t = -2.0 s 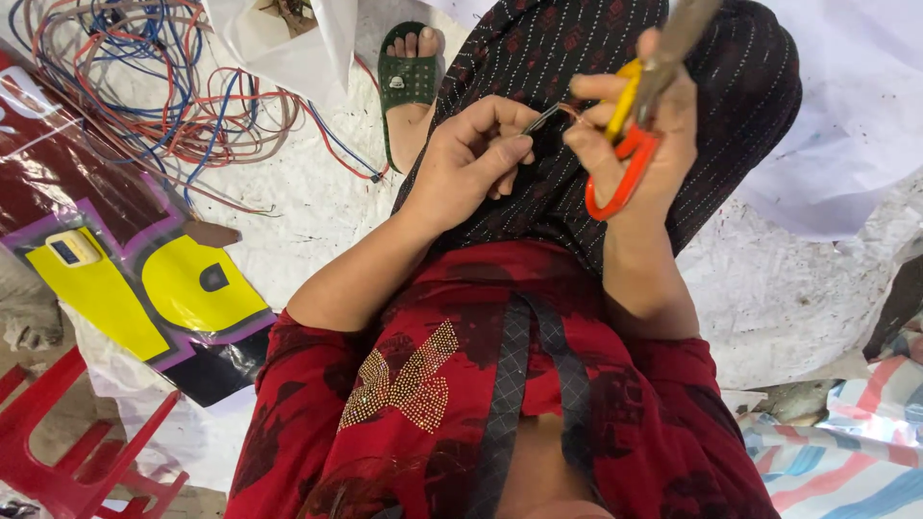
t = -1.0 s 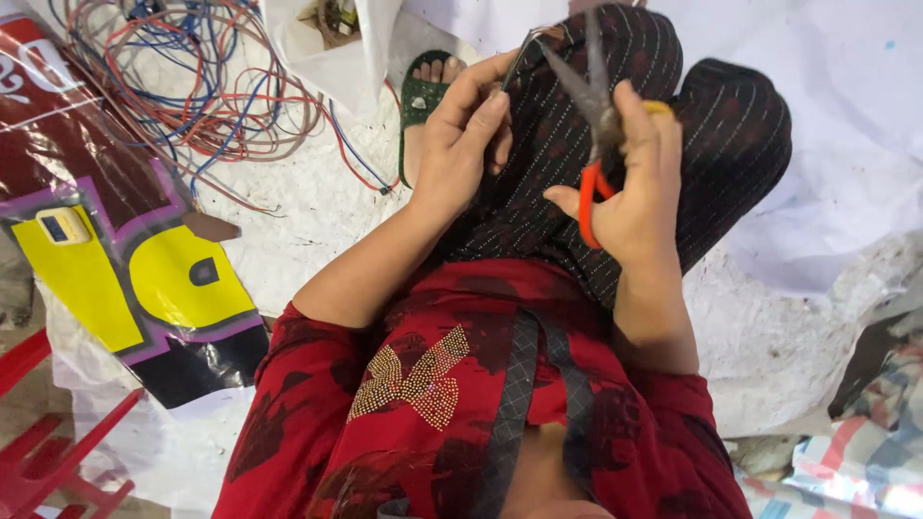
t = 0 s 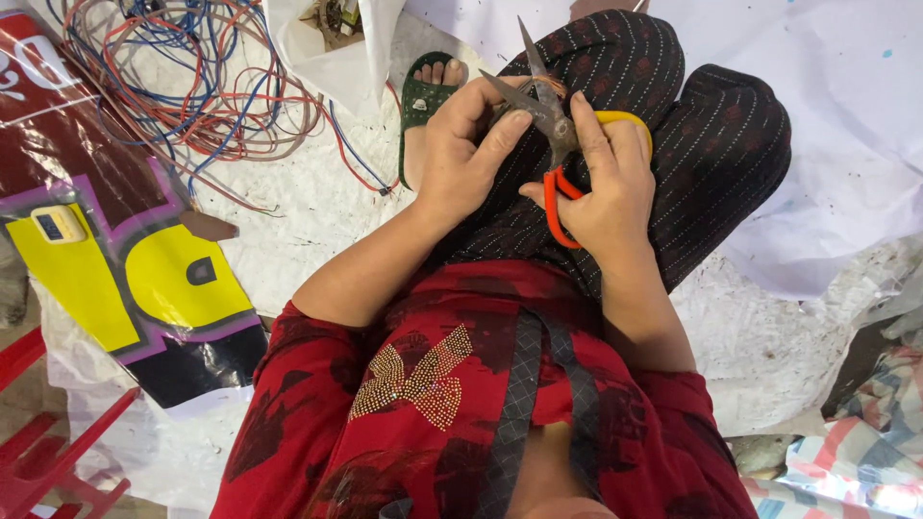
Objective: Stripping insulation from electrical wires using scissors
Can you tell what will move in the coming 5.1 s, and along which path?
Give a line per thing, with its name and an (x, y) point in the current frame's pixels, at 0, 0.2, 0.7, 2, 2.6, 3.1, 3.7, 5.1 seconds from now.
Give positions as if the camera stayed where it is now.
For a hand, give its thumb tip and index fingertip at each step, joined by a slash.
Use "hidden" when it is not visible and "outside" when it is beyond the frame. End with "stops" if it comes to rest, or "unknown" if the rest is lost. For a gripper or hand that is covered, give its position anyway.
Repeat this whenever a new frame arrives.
scissors with orange and yellow handles: (561, 133) (561, 136) (561, 140) (606, 136) (556, 139) (554, 143) (585, 133) (642, 102)
short black wire with copper strands: (519, 91) (520, 93) (519, 95) (511, 98) (497, 107) (492, 115) (496, 99) (547, 130)
left hand: (525, 119)/(527, 91) (525, 122)/(524, 102) (527, 124)/(521, 120) (504, 116)/(522, 82) (507, 133)/(517, 86) (514, 128)/(511, 114) (504, 125)/(510, 78) (536, 141)/(541, 135)
right hand: (522, 190)/(576, 97) (521, 189)/(577, 99) (523, 192)/(576, 101) (543, 183)/(628, 93) (519, 193)/(576, 100) (522, 194)/(571, 106) (524, 181)/(604, 94) (579, 141)/(653, 64)

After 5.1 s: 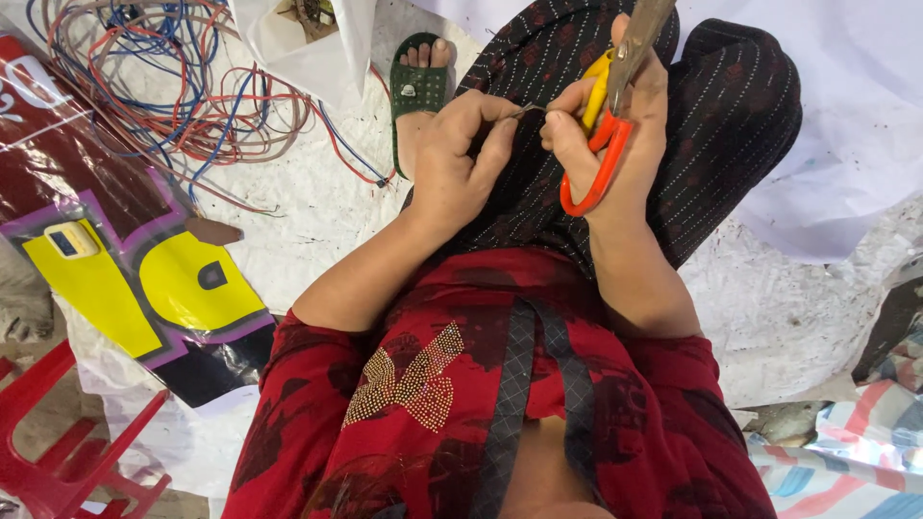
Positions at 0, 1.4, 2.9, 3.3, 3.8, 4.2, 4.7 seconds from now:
scissors with orange and yellow handles: (620, 72) (557, 127) (577, 147) (563, 149) (611, 87) (601, 100) (643, 83)
short black wire with copper strands: (519, 112) (485, 120) (497, 117) (505, 122) (499, 91) (522, 88) (554, 127)
left hand: (508, 126)/(512, 119) (486, 136)/(487, 135) (495, 137)/(492, 139) (500, 140)/(493, 150) (491, 98)/(502, 101) (506, 98)/(512, 106) (539, 142)/(557, 123)
right hand: (558, 120)/(628, 28) (543, 247)/(556, 94) (620, 260)/(561, 111) (594, 255)/(551, 115) (558, 161)/(590, 60) (516, 156)/(610, 60) (574, 103)/(656, 40)

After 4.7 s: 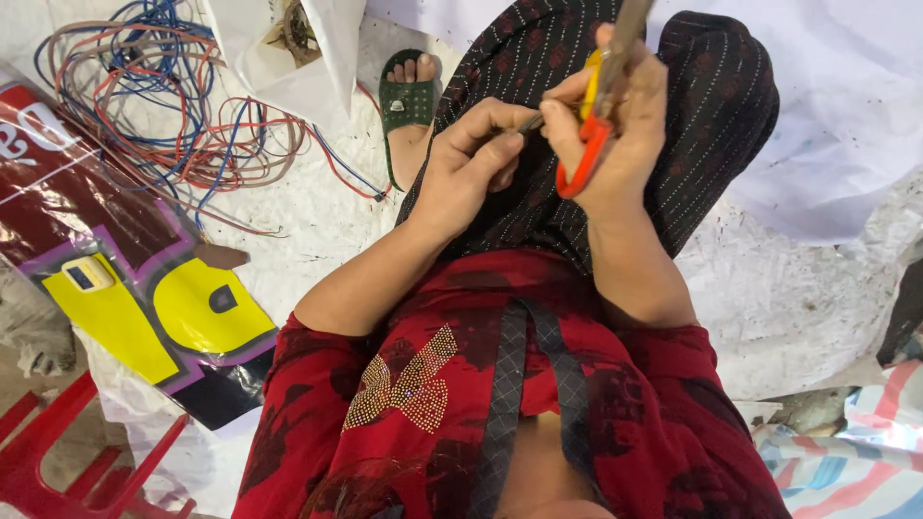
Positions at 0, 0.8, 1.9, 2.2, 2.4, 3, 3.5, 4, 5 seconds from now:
scissors with orange and yellow handles: (607, 75) (561, 86) (507, 110) stops
short black wire with copper strands: (528, 125) (438, 48) (431, 71) (431, 71) (431, 70) (431, 75) (433, 74) (437, 72) (425, 95)
left hand: (516, 142)/(532, 122) (433, 78)/(436, 37) (445, 103)/(443, 85) (444, 103)/(439, 103) (444, 103)/(437, 105) (445, 104)/(433, 106) (442, 102)/(432, 99) (447, 102)/(450, 64) (444, 103)/(437, 108)
right hand: (546, 101)/(611, 32) (516, 189)/(571, 41) (488, 182)/(514, 68) (487, 182)/(513, 70) (486, 182)/(514, 70) (486, 184)/(514, 70) (486, 182)/(519, 66) (485, 201)/(522, 62) (473, 193)/(518, 64)

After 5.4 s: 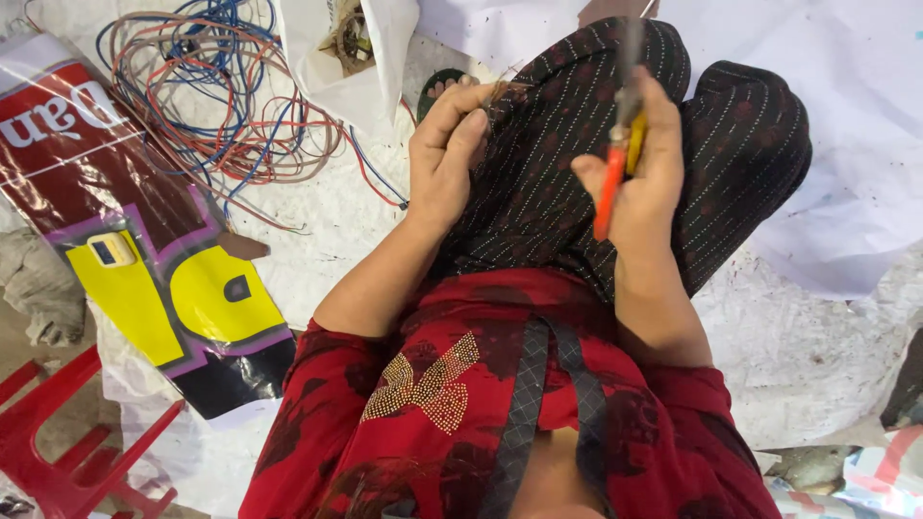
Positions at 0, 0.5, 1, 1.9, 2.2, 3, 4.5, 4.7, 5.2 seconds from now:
scissors with orange and yellow handles: (626, 110) (604, 65) (827, 61) (634, 73) (669, 69) (617, 135) (548, 146) stops
short black wire with copper strands: (486, 102) (532, 135) (520, 135) (540, 140) (532, 133) (510, 110) (473, 109) stops
left hand: (481, 116)/(501, 91) (521, 148)/(524, 146) (506, 150)/(515, 145) (528, 154)/(536, 147) (523, 147)/(531, 133) (505, 122)/(492, 120) (478, 134)/(482, 129) (483, 133)/(482, 128) (504, 162)/(484, 130)
right hand: (565, 156)/(640, 76) (541, 126)/(589, 45) (746, 72)/(839, 13) (565, 126)/(613, 41) (598, 116)/(655, 37) (542, 155)/(604, 94) (536, 249)/(544, 104) (536, 243)/(545, 105) (531, 242)/(542, 106)

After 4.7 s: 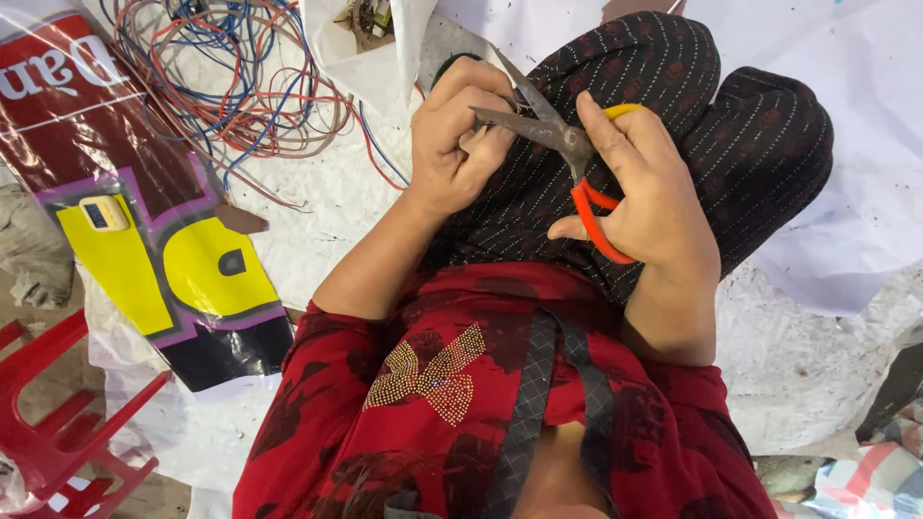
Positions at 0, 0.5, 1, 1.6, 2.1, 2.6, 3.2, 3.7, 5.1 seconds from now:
scissors with orange and yellow handles: (574, 144) (573, 145) (575, 148) (568, 144) (565, 141) (563, 140) (562, 140) (557, 143) (675, 114)
short black wire with copper strands: (508, 105) (507, 105) (508, 111) (505, 111) (502, 106) (498, 105) (503, 111) (500, 112) (577, 137)
left hand: (512, 129)/(512, 123) (531, 160)/(513, 125) (510, 139)/(508, 137) (511, 140)/(511, 141) (504, 134)/(507, 135) (497, 135)/(491, 139) (512, 131)/(515, 137) (506, 138)/(503, 143) (570, 148)/(583, 133)
right hand: (551, 245)/(577, 104) (547, 243)/(574, 105) (553, 250)/(578, 107) (548, 239)/(567, 107) (543, 225)/(563, 105) (541, 220)/(564, 107) (537, 237)/(565, 100) (526, 227)/(561, 103) (603, 151)/(684, 77)

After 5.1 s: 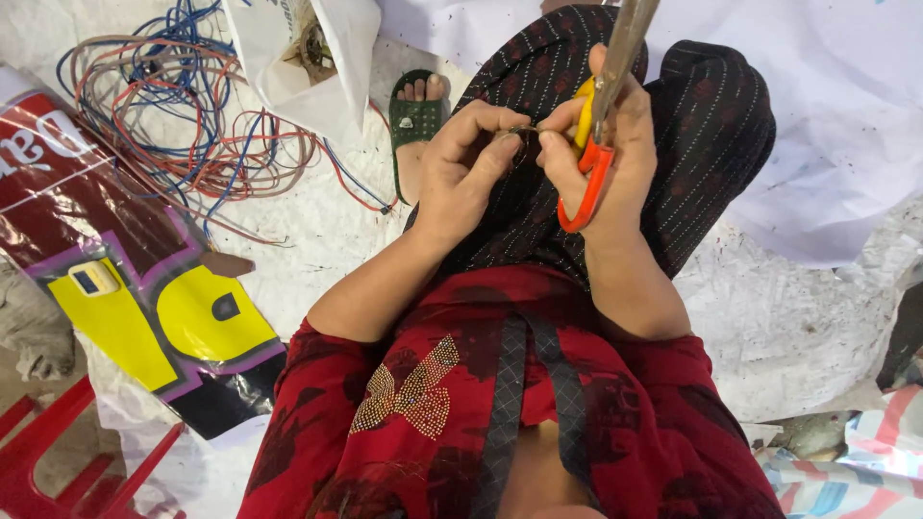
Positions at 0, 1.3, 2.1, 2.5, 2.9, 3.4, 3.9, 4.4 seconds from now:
scissors with orange and yellow handles: (606, 94) (656, 88) (597, 121) (674, 87) (653, 81) (607, 77) (641, 71) (632, 89)
short black wire with copper strands: (516, 131) (534, 142) (528, 132) (533, 133) (487, 86) (514, 118) (531, 142) (515, 139)
left hand: (512, 144)/(521, 126) (527, 151)/(528, 144) (514, 134)/(514, 141) (516, 150)/(535, 135) (476, 109)/(488, 85) (500, 143)/(507, 118) (512, 162)/(528, 156) (493, 156)/(514, 143)
right hand: (547, 141)/(604, 57) (580, 123)/(652, 44) (537, 136)/(599, 78) (596, 104)/(685, 44) (582, 131)/(652, 34) (545, 128)/(596, 50) (576, 116)/(626, 41) (558, 124)/(610, 59)

